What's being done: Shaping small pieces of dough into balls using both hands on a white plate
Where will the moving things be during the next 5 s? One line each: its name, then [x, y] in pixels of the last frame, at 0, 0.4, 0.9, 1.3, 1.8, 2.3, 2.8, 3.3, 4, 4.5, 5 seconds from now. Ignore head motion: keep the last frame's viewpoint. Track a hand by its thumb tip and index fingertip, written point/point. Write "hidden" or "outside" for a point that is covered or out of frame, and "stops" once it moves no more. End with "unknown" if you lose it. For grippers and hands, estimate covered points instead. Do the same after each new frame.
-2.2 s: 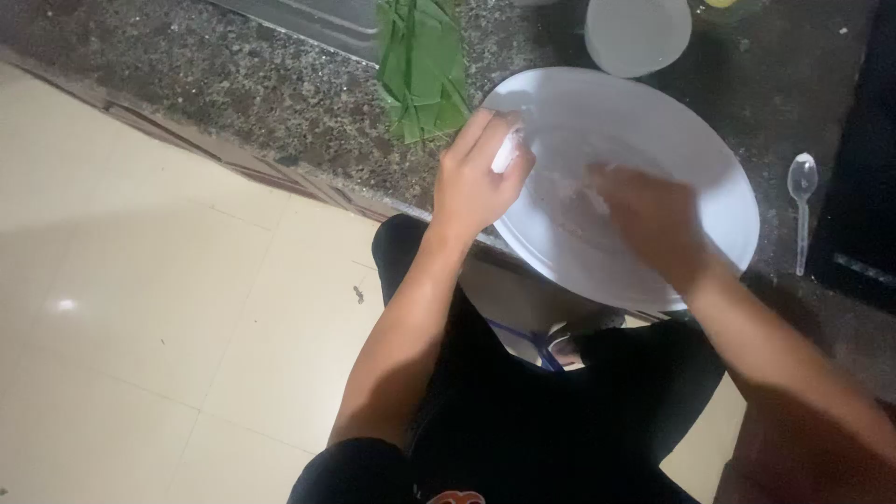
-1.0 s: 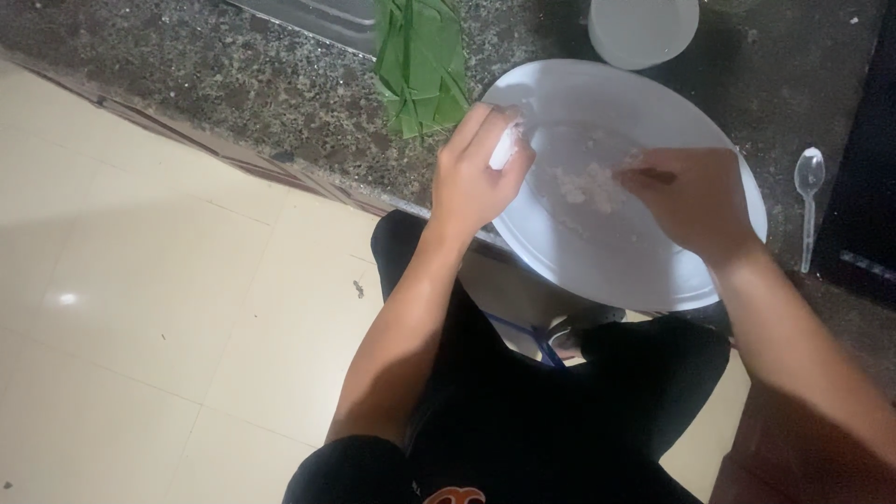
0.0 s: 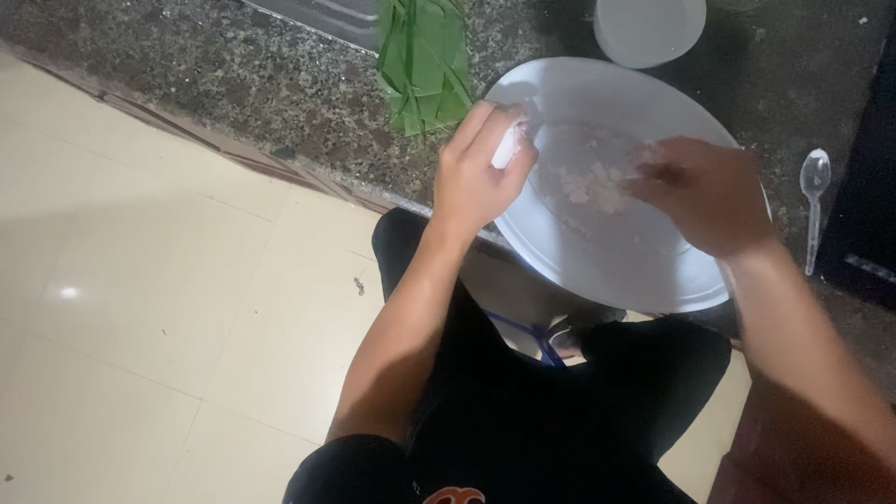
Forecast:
white dough lump: [596, 188] [592, 187] [592, 187] [596, 187] [593, 187] [594, 191] [583, 192] [575, 188] [648, 122] [620, 123] [621, 139]
left hand: [516, 140]/[526, 118] [516, 140]/[526, 118] [515, 137]/[524, 116] [516, 138]/[525, 118] [513, 138]/[523, 118] [518, 137]/[526, 119] [514, 138]/[522, 119] [511, 137]/[519, 118] [563, 103]/[577, 96] [634, 134]/[620, 100] [621, 109]/[631, 125]
right hand: [630, 182]/[635, 182] [607, 185]/[609, 171] [610, 180]/[616, 171] [633, 185]/[617, 163] [622, 191]/[627, 167] [618, 217]/[632, 160] [591, 199]/[598, 169] [593, 190]/[599, 187] [653, 97]/[655, 114] [631, 114]/[637, 122] [646, 114]/[646, 131]

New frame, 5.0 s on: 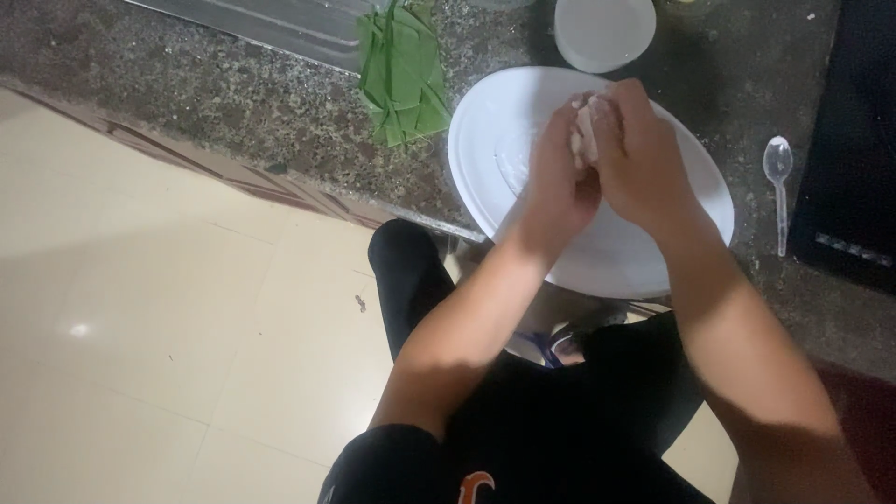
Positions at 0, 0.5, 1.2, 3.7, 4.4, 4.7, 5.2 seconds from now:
white dough lump: [585, 132] [595, 122] [579, 123] hidden [609, 154] [610, 140] [572, 136]
left hand: [584, 105]/[593, 119] [583, 89]/[592, 105] [558, 89]/[580, 107] [673, 177]/[657, 89] [599, 144]/[591, 100] [586, 107]/[607, 99] [566, 89]/[614, 95]
right hand: [602, 105]/[606, 121] [617, 132]/[604, 146] [583, 128]/[605, 171] [676, 107]/[634, 86] [625, 122]/[634, 162] [638, 108]/[621, 140] [590, 132]/[578, 118]

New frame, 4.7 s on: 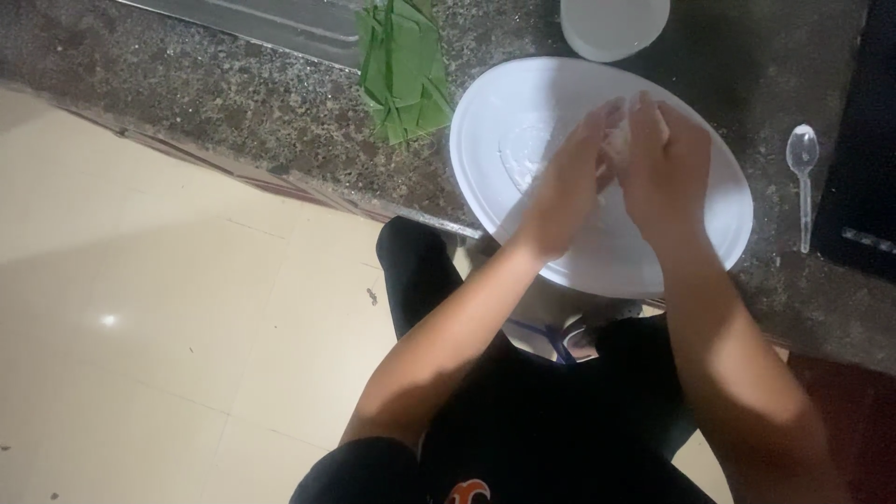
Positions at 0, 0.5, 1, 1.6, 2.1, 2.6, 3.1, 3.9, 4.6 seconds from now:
white dough lump: [620, 140] [579, 138] [559, 139] [586, 124] [592, 148] [598, 175] [594, 158] [596, 155] [601, 150]
left hand: [593, 107]/[618, 96] [574, 87]/[625, 91] [546, 80]/[577, 110] [564, 87]/[578, 94] [605, 92]/[632, 82] [602, 98]/[621, 90] [598, 113]/[599, 74] [585, 89]/[623, 92] [601, 102]/[603, 96]
right hand: [651, 105]/[632, 140] [595, 137]/[584, 120] [597, 194]/[565, 158] [635, 197]/[651, 207] [601, 220]/[610, 214] [611, 188]/[626, 193] [621, 192]/[614, 140] [605, 136]/[612, 128] [604, 172]/[623, 119]

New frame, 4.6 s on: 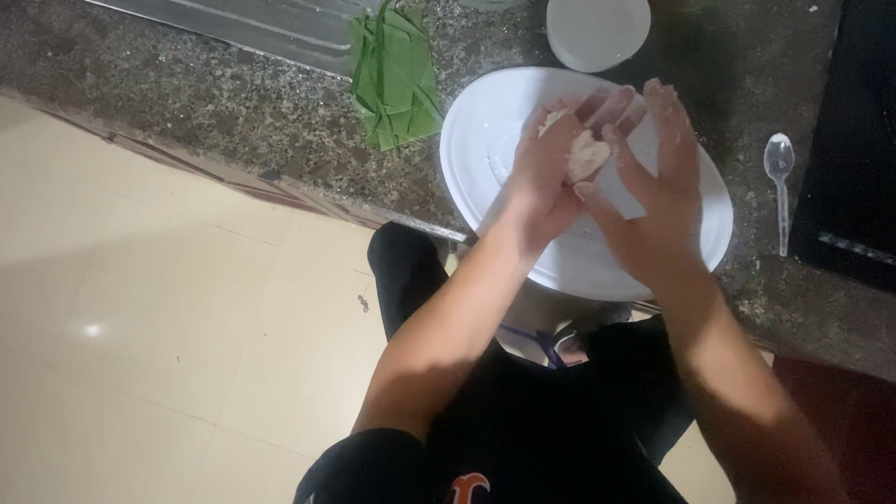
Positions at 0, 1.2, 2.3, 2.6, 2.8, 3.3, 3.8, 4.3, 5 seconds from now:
white dough lump: [585, 157] [582, 163] [610, 160] [613, 155] [614, 155] [588, 144] [604, 131] [652, 158] [620, 193]
left hand: [584, 111]/[586, 105] [552, 137]/[575, 139] [587, 103]/[617, 121] [591, 107]/[625, 131] [586, 112]/[615, 129] [571, 89]/[562, 129] [572, 72]/[600, 102] [597, 149]/[581, 138] [589, 146]/[589, 144]
right hand: [587, 177]/[604, 126] [573, 169]/[564, 150] [589, 175]/[619, 95] [590, 162]/[599, 114] [587, 152]/[594, 119] [603, 174]/[631, 108] [613, 158]/[644, 98] [631, 183]/[643, 148] [626, 172]/[628, 146]

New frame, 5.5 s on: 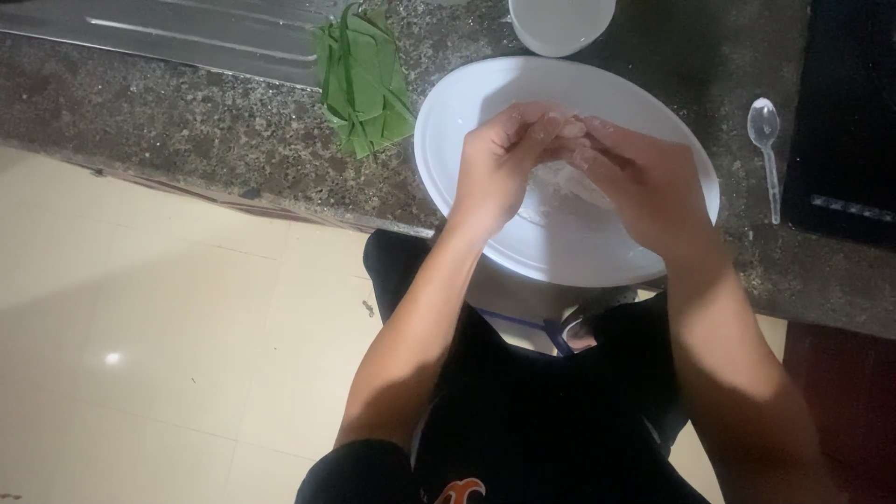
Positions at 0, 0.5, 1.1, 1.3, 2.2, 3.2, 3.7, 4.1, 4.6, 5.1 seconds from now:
left hand: [559, 118]/[572, 115] [550, 120]/[566, 108] [559, 120]/[574, 102] [559, 121]/[573, 103] [551, 116]/[556, 113] [557, 121]/[575, 122] [539, 119]/[543, 114] [546, 119]/[557, 117] [547, 115]/[556, 118] [552, 112]/[565, 113]
right hand: [580, 152]/[582, 127] [576, 140]/[575, 116] [575, 133]/[574, 110] [578, 133]/[573, 108] [590, 144]/[580, 110] [590, 124]/[579, 138] [570, 144]/[564, 111] [564, 141]/[553, 112] [563, 169]/[555, 110] [570, 147]/[556, 92]

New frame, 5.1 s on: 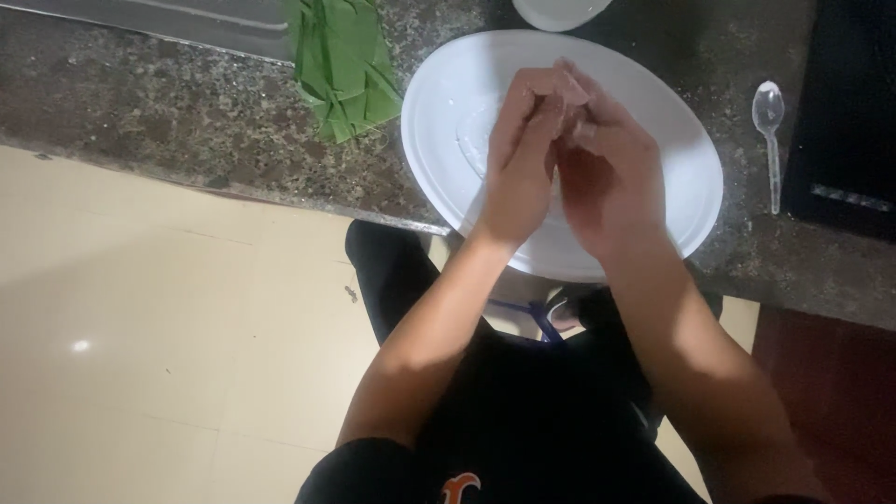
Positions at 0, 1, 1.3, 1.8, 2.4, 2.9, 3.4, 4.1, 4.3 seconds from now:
left hand: [560, 101]/[576, 103] [540, 110]/[555, 114] [545, 114]/[549, 147] [568, 125]/[566, 100] [554, 114]/[573, 95] [560, 124]/[571, 102] [561, 134]/[577, 137] [570, 135]/[580, 142] [564, 143]/[577, 121]
right hand: [576, 140]/[561, 76] [598, 144]/[579, 151] [598, 117]/[601, 135] [614, 119]/[624, 117] [608, 140]/[621, 126] [600, 118]/[619, 116] [563, 141]/[563, 152] [585, 137]/[562, 121] [583, 146]/[552, 117]

